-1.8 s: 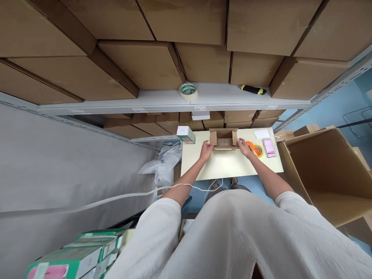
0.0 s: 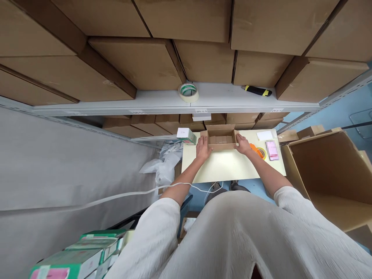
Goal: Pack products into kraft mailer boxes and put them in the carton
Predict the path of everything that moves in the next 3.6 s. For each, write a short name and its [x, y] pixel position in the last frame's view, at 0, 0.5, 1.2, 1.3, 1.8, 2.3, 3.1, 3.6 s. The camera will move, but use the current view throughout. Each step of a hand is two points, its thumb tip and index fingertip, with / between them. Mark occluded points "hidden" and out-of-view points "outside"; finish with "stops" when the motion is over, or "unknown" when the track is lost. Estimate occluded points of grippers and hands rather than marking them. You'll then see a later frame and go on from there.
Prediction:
left hand: [212, 148]/[207, 136] [211, 149]/[209, 138] [216, 171]/[211, 161] [218, 181]/[212, 170] [215, 238]/[205, 228] outside outside outside
right hand: [234, 146]/[235, 135] [235, 145]/[235, 136] [238, 161]/[232, 154] [237, 166]/[231, 161] [224, 212]/[217, 210] outside outside outside

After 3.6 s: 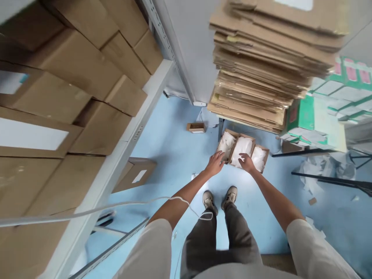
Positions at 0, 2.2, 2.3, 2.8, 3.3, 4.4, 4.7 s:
bunch of white packing paper: [227, 145] [226, 141] [227, 140] [230, 140] [229, 141] [294, 166] [359, 192]
left hand: [223, 162]/[226, 153] [229, 144]/[228, 142] [230, 144]/[229, 142] [235, 145]/[230, 142] [233, 145]/[234, 147] [300, 177]/[298, 179] [354, 204]/[354, 200]
right hand: [240, 159]/[238, 155] [226, 145]/[228, 147] [228, 145]/[229, 148] [231, 147]/[232, 149] [230, 147]/[231, 150] [295, 175]/[287, 179] [362, 206]/[346, 203]

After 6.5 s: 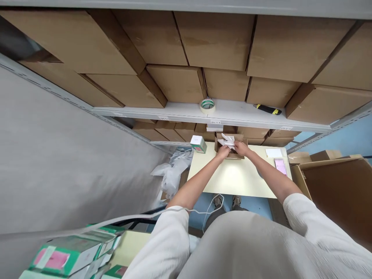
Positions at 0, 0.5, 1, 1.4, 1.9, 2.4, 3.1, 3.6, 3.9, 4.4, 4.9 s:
small kraft mailer box: [230, 148] [230, 148] [230, 148] [230, 148] [230, 148] [230, 148] [230, 148] [230, 148] [230, 148] [231, 152] [229, 157]
bunch of white packing paper: [228, 142] [230, 147] [229, 150] [220, 149] [228, 151] [228, 151] [228, 151] hidden hidden hidden hidden
green and white product box: [198, 144] [198, 144] [198, 144] [198, 144] [196, 148] [190, 143] [226, 143] [227, 149] [227, 149] [224, 158] [224, 158]
right hand: [235, 146]/[231, 148] [234, 155]/[231, 148] [236, 148]/[234, 144] [218, 146]/[214, 143] [210, 149]/[206, 146] [204, 152]/[206, 139] [241, 150]/[243, 139] [241, 154]/[241, 145] [240, 154]/[241, 146] [246, 150]/[246, 151] [243, 154]/[241, 156]

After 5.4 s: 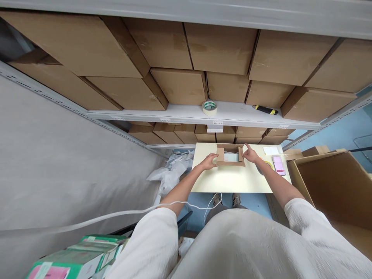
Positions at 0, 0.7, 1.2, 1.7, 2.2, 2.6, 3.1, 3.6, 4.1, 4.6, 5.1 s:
orange and blue tape dispenser: [264, 167] [264, 167] [264, 167] [264, 167] [264, 167] [264, 167] [265, 165] [263, 165] [260, 159] [238, 152] [237, 153]
left hand: [218, 166]/[219, 155] [219, 163]/[219, 154] [220, 163]/[220, 154] [219, 154]/[216, 151] [219, 157]/[218, 155] [220, 157]/[218, 153] [221, 160]/[221, 155] [222, 160]/[225, 160] [223, 160]/[226, 159] [221, 160]/[225, 159] [220, 162]/[225, 160]
right hand: [243, 155]/[244, 145] [244, 153]/[240, 148] [245, 154]/[241, 152] [242, 154]/[240, 154] [243, 157]/[241, 155] [244, 158]/[242, 156] [253, 163]/[252, 160] [260, 170]/[260, 168] [263, 164]/[264, 160] [246, 152]/[241, 148] [238, 159]/[239, 151]

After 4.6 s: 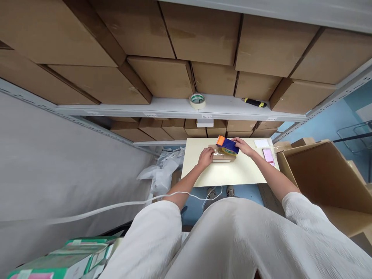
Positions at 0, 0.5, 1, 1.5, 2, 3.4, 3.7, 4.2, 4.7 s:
orange and blue tape dispenser: [228, 146] [225, 147] [225, 147] [226, 147] [222, 149] [214, 148] stops
left hand: [212, 154]/[216, 153] [210, 156]/[216, 154] [214, 146]/[216, 149] [219, 147]/[218, 149] [214, 149]/[212, 150] [205, 153]/[204, 154] [209, 152]/[208, 154] [211, 152]/[209, 153] [210, 152]/[209, 147]
right hand: [235, 145]/[231, 142] [229, 153]/[230, 145] [232, 153]/[232, 147] [232, 154]/[232, 147] [233, 154]/[231, 149] [230, 152]/[228, 146] [229, 152]/[229, 146] [230, 151]/[229, 146] [228, 151]/[228, 145]

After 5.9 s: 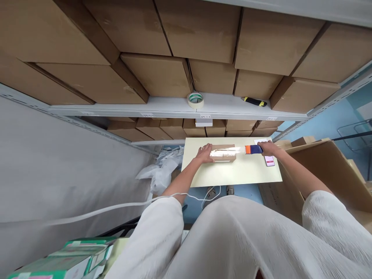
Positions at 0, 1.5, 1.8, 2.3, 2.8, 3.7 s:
orange and blue tape dispenser: [254, 150] [240, 149] [240, 149] [247, 149] [248, 153] [251, 156]
right hand: [264, 153]/[259, 149] [245, 152]/[243, 149] [245, 152]/[242, 149] [245, 152]/[250, 149] [249, 156]/[251, 155] [244, 153]/[245, 152]

